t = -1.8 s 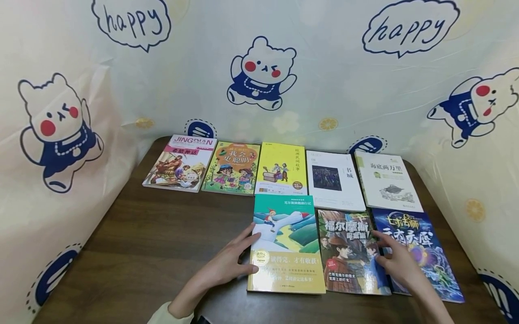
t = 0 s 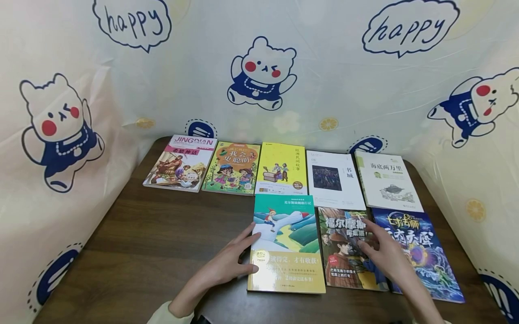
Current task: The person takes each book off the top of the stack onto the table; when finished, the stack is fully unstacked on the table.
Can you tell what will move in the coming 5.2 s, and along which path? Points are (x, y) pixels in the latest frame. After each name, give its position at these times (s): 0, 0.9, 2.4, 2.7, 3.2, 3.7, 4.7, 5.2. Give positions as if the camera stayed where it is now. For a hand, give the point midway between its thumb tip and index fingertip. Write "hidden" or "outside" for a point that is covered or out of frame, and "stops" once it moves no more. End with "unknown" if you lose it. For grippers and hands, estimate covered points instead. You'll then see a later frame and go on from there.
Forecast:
green and yellow book with flying goose: (285, 241) (285, 241) (285, 242) (285, 241) (283, 241) (281, 240) (271, 242) (271, 242)
right hand: (353, 231) (311, 241) (304, 248) (304, 248) (298, 253) (295, 256) (301, 258) (301, 259)

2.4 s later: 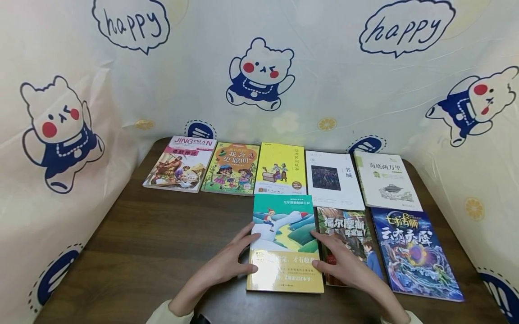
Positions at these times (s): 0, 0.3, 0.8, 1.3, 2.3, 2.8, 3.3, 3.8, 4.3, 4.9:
green and yellow book with flying goose: (284, 241) (284, 241) (282, 241) (280, 240) (270, 241) (270, 242) (270, 240) (250, 229) (213, 212) (196, 227)
left hand: (252, 251) (253, 251) (249, 249) (249, 249) (235, 248) (234, 248) (234, 246) (217, 237) (177, 222) (157, 230)
right hand: (303, 247) (303, 248) (297, 253) (293, 255) (300, 257) stops

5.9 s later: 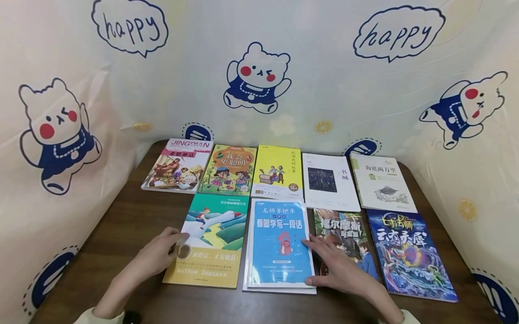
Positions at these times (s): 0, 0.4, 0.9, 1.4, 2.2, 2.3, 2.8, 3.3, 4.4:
light blue writing workbook: (280, 242) (280, 242) (280, 242) (281, 241) (278, 241) (273, 239) (232, 227) (179, 216) (137, 233)
left hand: (176, 246) (205, 245) (248, 256) (252, 249) (250, 244) (244, 243) (200, 233) (145, 219) (103, 240)

